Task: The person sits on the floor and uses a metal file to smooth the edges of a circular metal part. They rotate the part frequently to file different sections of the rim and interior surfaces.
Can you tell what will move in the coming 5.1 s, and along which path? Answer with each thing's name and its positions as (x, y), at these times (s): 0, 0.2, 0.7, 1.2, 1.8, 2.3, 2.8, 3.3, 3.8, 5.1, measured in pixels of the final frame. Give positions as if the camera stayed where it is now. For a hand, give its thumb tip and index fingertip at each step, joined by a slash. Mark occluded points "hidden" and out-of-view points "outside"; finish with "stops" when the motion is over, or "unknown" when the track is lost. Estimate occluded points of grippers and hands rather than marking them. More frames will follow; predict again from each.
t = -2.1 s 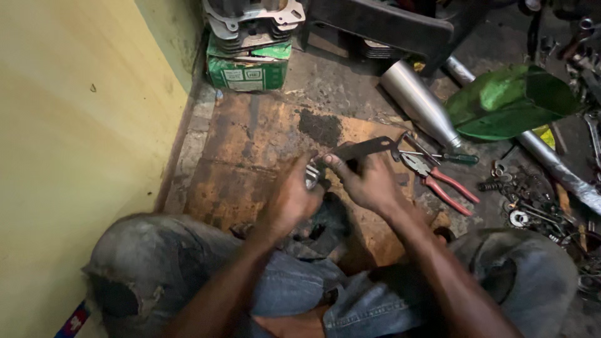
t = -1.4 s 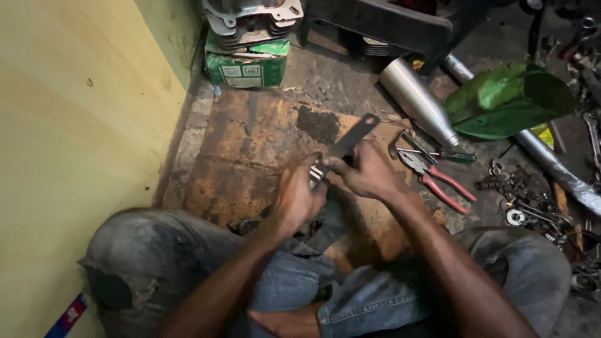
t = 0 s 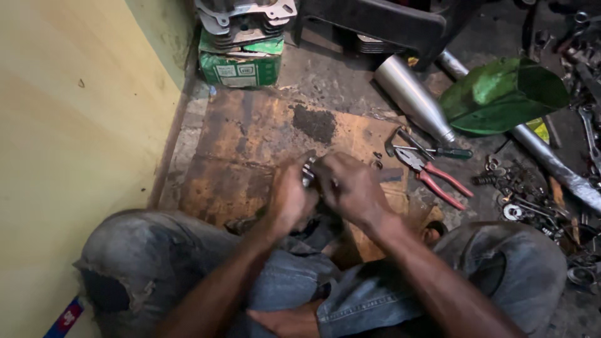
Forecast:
flat metal file blade: (326, 180) (329, 163) (348, 145) (336, 150) (334, 151) (324, 175) (320, 176) (318, 174) (319, 172) (335, 150)
round domed metal cover: (309, 173) (311, 174) (317, 174) (320, 178) (319, 176) (315, 180) (304, 172) (305, 174) (302, 170) (296, 175)
left hand: (311, 183)/(317, 160) (310, 187)/(319, 162) (312, 199)/(307, 156) (316, 201)/(306, 163) (317, 195)/(313, 166) (313, 195)/(314, 159) (312, 186)/(311, 154) (313, 179)/(322, 155) (311, 177)/(312, 149) (304, 188)/(316, 150)
right hand: (322, 174)/(317, 166) (320, 164)/(318, 159) (327, 157)/(329, 154) (324, 162)/(322, 159) (321, 161)/(324, 153) (323, 170)/(317, 164) (317, 171)/(315, 164) (315, 172)/(311, 166) (314, 170)/(310, 162) (309, 172)/(306, 170)

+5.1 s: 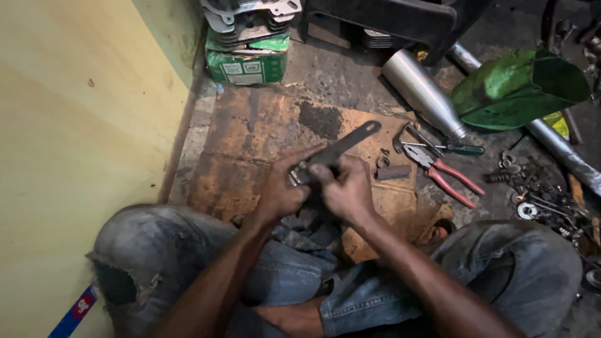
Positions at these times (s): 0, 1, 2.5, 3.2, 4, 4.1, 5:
flat metal file blade: (342, 146) (347, 153) (337, 156) (339, 152) (340, 166) (333, 166) (343, 161)
round domed metal cover: (302, 172) (311, 166) (307, 169) (307, 171) (314, 162) stops

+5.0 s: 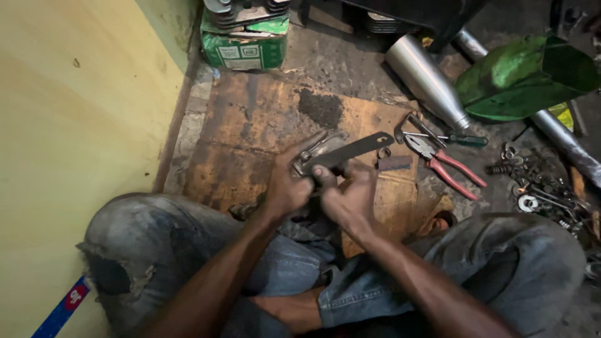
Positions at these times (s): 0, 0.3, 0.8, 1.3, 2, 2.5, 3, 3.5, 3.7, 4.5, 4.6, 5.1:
flat metal file blade: (348, 152) (326, 163) (338, 161) (371, 141) (371, 144) (350, 161) (355, 156) (364, 152) (356, 155) (366, 156) (358, 159) (350, 160)
left hand: (307, 177)/(322, 131) (320, 165)/(326, 131) (314, 171)/(327, 134) (317, 178)/(327, 139) (327, 169)/(324, 133) (309, 177)/(332, 138) (308, 179)/(334, 138) (325, 173)/(330, 139) (315, 170)/(328, 137) (324, 173)/(335, 138) stops
right hand: (322, 168)/(320, 161) (319, 175)/(314, 169) (324, 162)/(315, 160) (336, 157)/(333, 152) (339, 161)/(336, 157) (316, 172)/(315, 161) (319, 169)/(321, 159) (328, 165)/(330, 157) (318, 169)/(327, 161) (326, 164)/(327, 157) (319, 165)/(322, 158) (316, 172)/(313, 164)

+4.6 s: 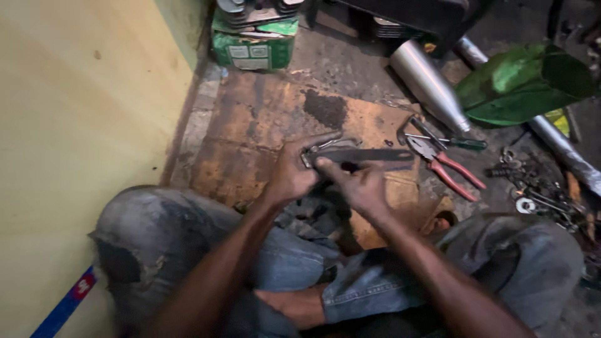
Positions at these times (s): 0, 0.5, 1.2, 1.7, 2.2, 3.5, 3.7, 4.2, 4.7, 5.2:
flat metal file blade: (361, 156) (353, 157) (380, 119) (366, 120) (386, 116) (373, 124) (359, 132) (387, 112) (390, 106) (336, 151)
round domed metal cover: (324, 152) (325, 151) (326, 152) (322, 156) (323, 160) (325, 155) (324, 156) (325, 153) (318, 150) (305, 136)
left hand: (322, 166)/(339, 135) (324, 169)/(337, 132) (333, 172)/(332, 128) (318, 173)/(331, 132) (323, 180)/(322, 147) (327, 171)/(331, 143) (329, 174)/(330, 148) (328, 169)/(331, 140) (318, 166)/(309, 136) (276, 110)/(300, 111)
right hand: (323, 162)/(326, 156) (319, 169)/(317, 161) (353, 138)/(351, 134) (340, 151)/(347, 144) (360, 140)/(365, 145) (355, 142)/(362, 145) (358, 148)/(359, 143) (362, 138)/(361, 142) (363, 123)/(358, 132) (330, 144)/(327, 145)

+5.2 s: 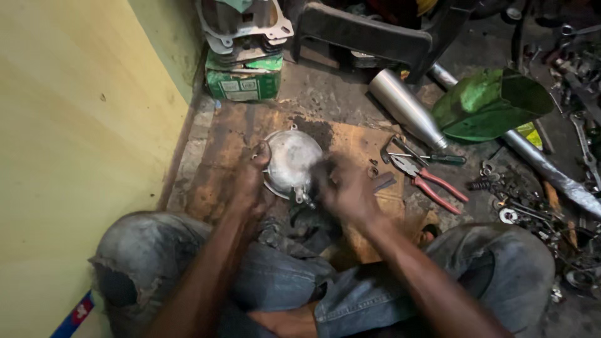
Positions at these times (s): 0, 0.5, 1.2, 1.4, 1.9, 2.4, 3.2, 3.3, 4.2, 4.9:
flat metal file blade: (321, 175) (387, 117) (347, 134) (357, 138) (337, 167) (351, 154) (346, 158) (349, 156) (330, 171) (318, 168)
round domed metal cover: (292, 162) (295, 164) (298, 187) (285, 171) (260, 158) (278, 163) (279, 163) (274, 160) (271, 159) (267, 159)
left hand: (264, 140)/(287, 140) (257, 149)/(277, 145) (294, 141)/(314, 152) (263, 132)/(279, 138) (236, 134)/(248, 139) (251, 146)/(269, 149) (244, 142)/(287, 142) (240, 148)/(264, 147) (243, 143)/(262, 142) (236, 137)/(262, 139)
right hand: (314, 169)/(313, 169) (344, 144)/(358, 140) (310, 147)/(306, 153) (314, 147)/(315, 151) (307, 166)/(315, 157) (321, 158)/(329, 155) (315, 155)/(322, 149) (318, 154)/(327, 149) (299, 174)/(310, 166) (309, 172)/(307, 164)

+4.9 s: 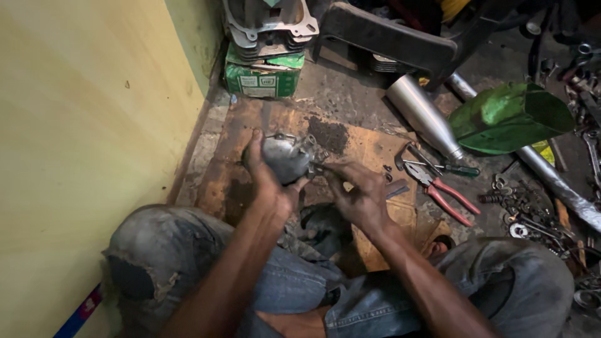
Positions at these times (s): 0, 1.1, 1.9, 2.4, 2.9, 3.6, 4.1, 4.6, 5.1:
flat metal file blade: (336, 171) (343, 189) (365, 164) (360, 171) (365, 172) (363, 171) (332, 188) (367, 173) (354, 187)
round domed metal cover: (283, 158) (285, 159) (280, 152) (282, 156) (277, 155) (284, 160) (288, 163) stops
left hand: (254, 134)/(277, 137) (262, 129)/(281, 137) (243, 134)/(274, 136) (250, 143)/(274, 144) (236, 141)/(265, 139) (248, 140)/(280, 139) (266, 139)/(278, 150) (273, 134)/(282, 145) (280, 140)/(280, 151)
right hand: (326, 174)/(325, 166) (325, 190)/(317, 172) (339, 170)/(340, 174) (331, 175)/(326, 180) (337, 176)/(335, 175) (332, 172)/(332, 174) (325, 181)/(323, 169) (341, 177)/(339, 175) (327, 179)/(325, 179)

